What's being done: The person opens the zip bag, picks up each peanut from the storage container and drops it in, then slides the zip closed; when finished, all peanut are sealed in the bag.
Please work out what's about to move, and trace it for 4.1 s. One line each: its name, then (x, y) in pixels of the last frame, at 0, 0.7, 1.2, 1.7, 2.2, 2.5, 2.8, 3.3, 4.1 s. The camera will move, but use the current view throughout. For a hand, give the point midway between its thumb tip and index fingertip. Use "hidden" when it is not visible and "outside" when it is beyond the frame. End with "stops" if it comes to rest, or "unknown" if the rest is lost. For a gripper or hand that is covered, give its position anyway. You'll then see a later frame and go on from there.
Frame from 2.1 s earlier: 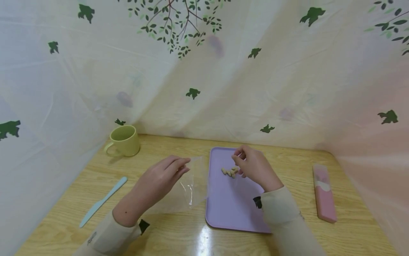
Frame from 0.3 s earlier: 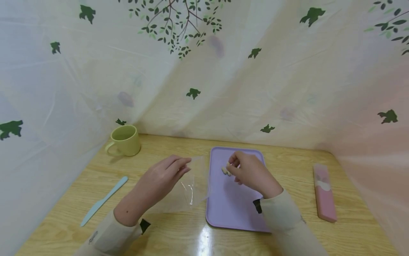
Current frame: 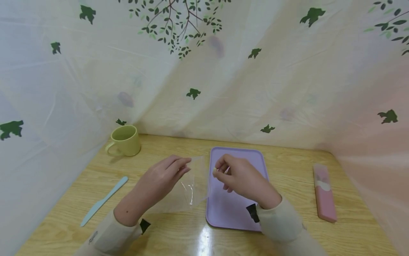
peanut in shell: (215, 170) (204, 184) hidden hidden hidden hidden hidden hidden hidden
peanut in shell: (235, 172) (235, 172) (235, 172) (235, 172) (235, 172) (234, 172) (232, 172) (231, 171) (214, 169)
right hand: (215, 173) (203, 185) (211, 173) (237, 156) (238, 170) (236, 175) (236, 176) (234, 174) (213, 173)

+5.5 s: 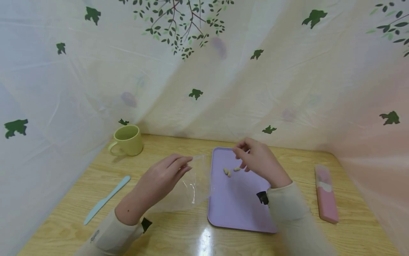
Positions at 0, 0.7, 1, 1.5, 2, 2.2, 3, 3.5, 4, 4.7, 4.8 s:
peanut in shell: (236, 169) (236, 169) (235, 170) (235, 164) (224, 159) (216, 164) hidden hidden hidden hidden hidden
right hand: (233, 153) (237, 170) (236, 172) (236, 166) (224, 162) (217, 167) (210, 181) (232, 161) (230, 171) stops

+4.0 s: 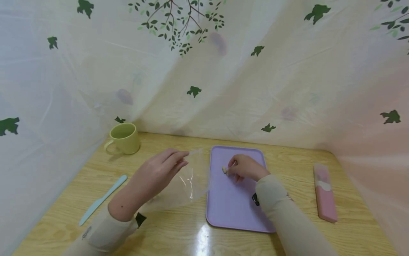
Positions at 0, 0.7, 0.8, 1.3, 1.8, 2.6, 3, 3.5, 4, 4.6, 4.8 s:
peanut in shell: (228, 173) (227, 172) (226, 170) (229, 160) (211, 169) hidden hidden hidden hidden hidden hidden
peanut in shell: (224, 170) (224, 170) (224, 170) (224, 170) (224, 170) (224, 170) (224, 170) (223, 170) (222, 165) (215, 158) (208, 165)
right hand: (229, 170) (227, 172) (228, 172) (228, 161) (211, 172) (220, 157) (227, 159) (224, 169) (222, 164) (215, 156) (208, 164)

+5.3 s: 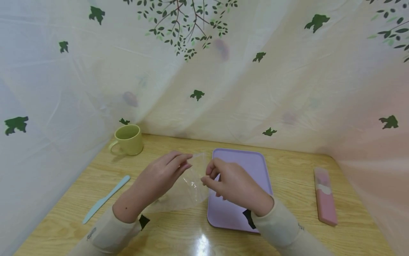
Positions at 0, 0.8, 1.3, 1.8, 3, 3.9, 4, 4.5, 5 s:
clear zip bag: (180, 182) (180, 181) (178, 180) (181, 177) (181, 185) (180, 190) (180, 191) (180, 196) (180, 197)
left hand: (192, 162) (192, 161) (186, 151) (180, 141) (154, 152) (171, 165) (172, 166) (180, 171) (177, 168)
right hand: (205, 179) (210, 178) (213, 191) (205, 190) (215, 182) (192, 176) (193, 177) (186, 179) (202, 183)

